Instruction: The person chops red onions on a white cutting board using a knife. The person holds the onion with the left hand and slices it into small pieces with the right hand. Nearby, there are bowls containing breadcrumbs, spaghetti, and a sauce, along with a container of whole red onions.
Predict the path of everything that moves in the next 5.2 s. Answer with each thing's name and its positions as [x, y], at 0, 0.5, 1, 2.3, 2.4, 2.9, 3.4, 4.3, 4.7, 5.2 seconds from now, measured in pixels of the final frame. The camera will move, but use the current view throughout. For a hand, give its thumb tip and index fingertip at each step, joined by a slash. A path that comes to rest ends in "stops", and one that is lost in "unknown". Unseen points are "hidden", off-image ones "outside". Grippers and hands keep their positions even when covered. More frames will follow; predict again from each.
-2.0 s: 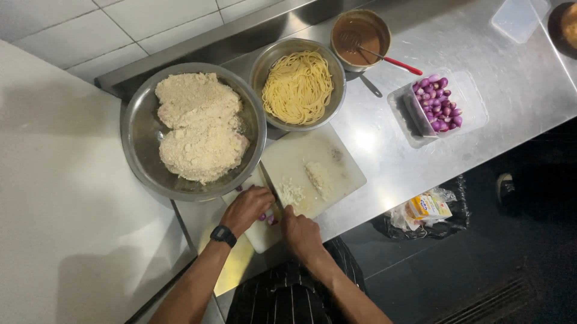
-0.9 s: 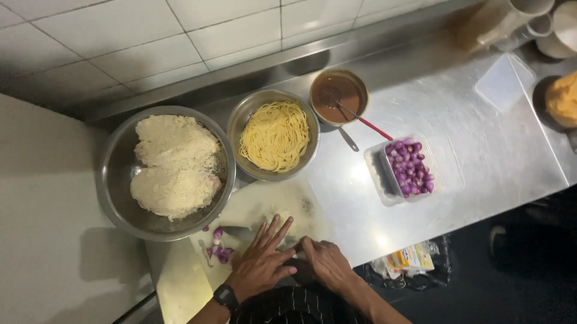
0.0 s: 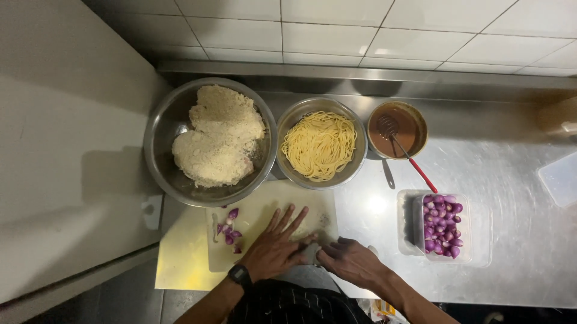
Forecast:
large kitchen knife: [308, 251] [304, 234] [306, 228] [325, 225] [322, 231] [290, 264] [288, 263] [277, 261] stops
pile of chopped garlic: [304, 230] [311, 238] [317, 241] [295, 248] stops
small peeled red onion: hidden hidden hidden hidden hidden [245, 200] [254, 221] [268, 256] stops
left hand: [309, 262]/[322, 234] [314, 270]/[313, 237] [313, 265]/[311, 230] [210, 245]/[204, 231] [210, 247]/[202, 231] [225, 232]/[229, 214] [245, 206]/[260, 195] [258, 258]/[269, 261] stops
right hand: [325, 255]/[327, 260] [327, 254]/[324, 253] [328, 249]/[325, 249] [335, 260]/[334, 253] [333, 269]/[333, 260] [309, 312]/[308, 301] [300, 308]/[303, 296] [291, 313]/[290, 300] [290, 320]/[290, 304] [292, 315]/[289, 303]

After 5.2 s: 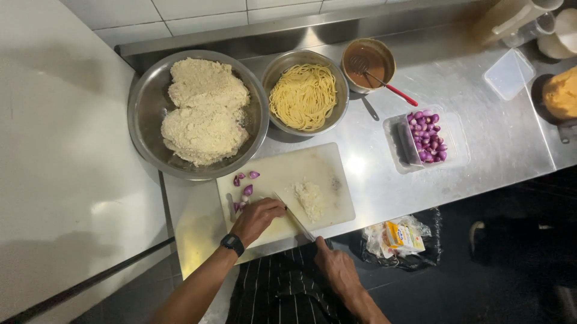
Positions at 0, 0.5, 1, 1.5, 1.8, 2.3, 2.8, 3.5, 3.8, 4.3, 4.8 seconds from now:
right hand: [323, 257]/[318, 247] [321, 256]/[318, 248] [319, 257]/[317, 249] [320, 264]/[313, 244] [316, 256]/[313, 246] [312, 260]/[311, 248] [313, 253]/[314, 248] [314, 258]/[312, 253] [311, 258]/[312, 255] [311, 258]/[310, 254] [312, 263]/[311, 259]

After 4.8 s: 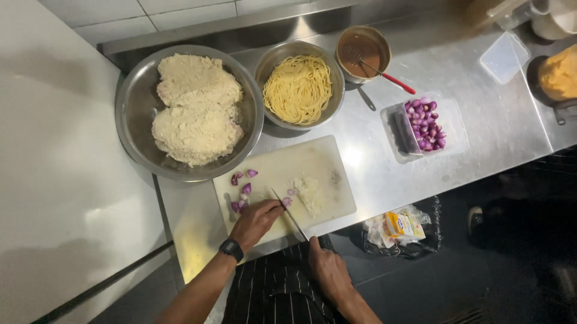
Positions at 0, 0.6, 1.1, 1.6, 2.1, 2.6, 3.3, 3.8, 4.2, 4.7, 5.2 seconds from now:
large kitchen knife: [291, 217] [289, 213] [292, 209] [293, 215] [293, 212] [294, 217] [291, 210] [296, 222] [322, 234] [296, 232] [296, 216]
small peeled red onion: hidden hidden hidden hidden hidden hidden hidden hidden hidden [258, 223] [276, 221]
left hand: [279, 212]/[282, 208] [280, 212]/[282, 206] [281, 214]/[289, 211] [269, 212]/[282, 209] [278, 209]/[283, 204] [279, 211]/[284, 204] [281, 208]/[283, 207] [275, 227]/[290, 219] [292, 220]/[303, 211] [247, 227]/[250, 216] [278, 227]/[277, 218]
right hand: [315, 258]/[313, 255] [310, 253]/[308, 235] [310, 247]/[310, 235] [317, 258]/[315, 249] [317, 254]/[314, 245] [316, 256]/[313, 248] [307, 248]/[309, 240] [313, 250]/[318, 238] [358, 274]/[358, 253] [328, 259]/[330, 261] [323, 248]/[325, 245]

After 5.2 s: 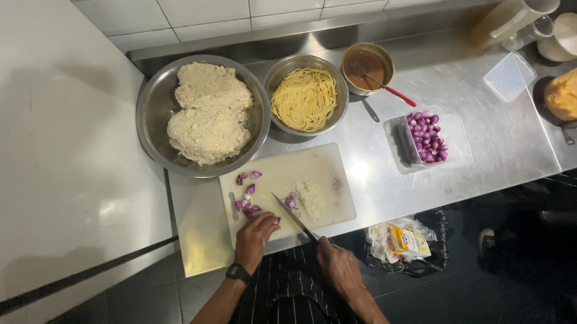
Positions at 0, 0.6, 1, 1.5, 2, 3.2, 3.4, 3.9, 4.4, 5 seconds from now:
small peeled red onion: [276, 221] [283, 214] [283, 215] [285, 214] [283, 214] [286, 216] [285, 215] [286, 216] [293, 212] [288, 215]
left hand: [278, 227]/[277, 218] [273, 223]/[285, 219] [273, 220]/[286, 216] [275, 219]/[287, 218] [278, 222]/[286, 216] [282, 217]/[286, 219] [278, 218]/[285, 220] [283, 219]/[287, 218] [295, 217]/[300, 216] [284, 223]/[294, 216]
right hand: [321, 252]/[323, 249] [318, 253]/[316, 245] [321, 247]/[314, 235] [321, 244]/[317, 230] [325, 247]/[321, 236] [327, 248]/[322, 237] [325, 250]/[320, 238] [330, 249]/[329, 241] [332, 246]/[332, 240] [333, 247]/[335, 242]

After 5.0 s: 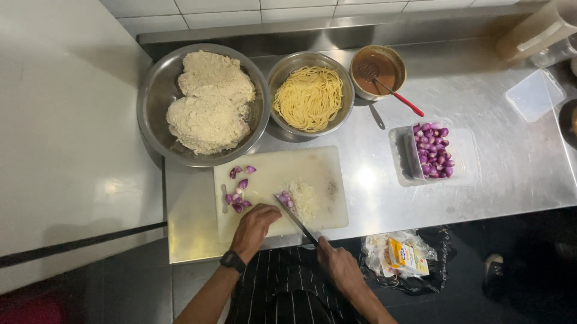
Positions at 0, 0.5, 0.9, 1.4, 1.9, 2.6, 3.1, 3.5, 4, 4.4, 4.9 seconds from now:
large kitchen knife: [298, 221] [289, 225] [291, 226] [289, 223] [284, 222] [286, 225] [286, 227] [281, 219] [282, 224] [287, 215] [284, 220]
left hand: [271, 222]/[282, 216] [269, 220]/[274, 217] [264, 219]/[275, 213] [269, 220]/[276, 217] [263, 222]/[275, 215] [268, 220]/[273, 213] [265, 222]/[272, 216] [270, 219]/[272, 213] [269, 221]/[271, 215] [267, 219]/[276, 212] [259, 220]/[275, 213]
right hand: [320, 253]/[323, 248] [315, 257]/[315, 251] [319, 258]/[316, 249] [315, 254]/[318, 251] [311, 254]/[312, 247] [312, 260]/[306, 246] [309, 263]/[308, 252] [306, 253]/[306, 246] [307, 259]/[303, 240] [309, 248]/[310, 244] [311, 257]/[311, 250]

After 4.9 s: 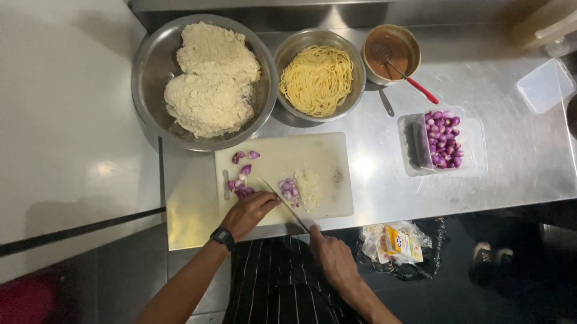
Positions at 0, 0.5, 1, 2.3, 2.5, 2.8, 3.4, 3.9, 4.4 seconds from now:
large kitchen knife: [288, 207] [286, 207] [285, 207] [326, 214] [334, 224] [297, 219] [296, 203] [291, 209] [287, 204]
small peeled red onion: [279, 199] [278, 199] [278, 199] [297, 196] stops
small peeled red onion: hidden hidden hidden [243, 194] [243, 194] [242, 195] [265, 206] [275, 196] [276, 197]
left hand: [262, 206]/[279, 201] [269, 206]/[278, 200] [271, 207]/[278, 201] [293, 216]/[310, 200] [289, 211]/[303, 197] [235, 199]/[239, 190] [264, 217]/[270, 211] [268, 203]/[276, 204] [269, 204]/[276, 204]
right hand: [315, 245]/[315, 238] [310, 241]/[312, 236] [312, 240]/[314, 237] [346, 243]/[351, 226] [374, 259]/[372, 245] [325, 240]/[328, 241] [323, 238]/[325, 238] [323, 243]/[322, 233] [311, 237]/[314, 227]

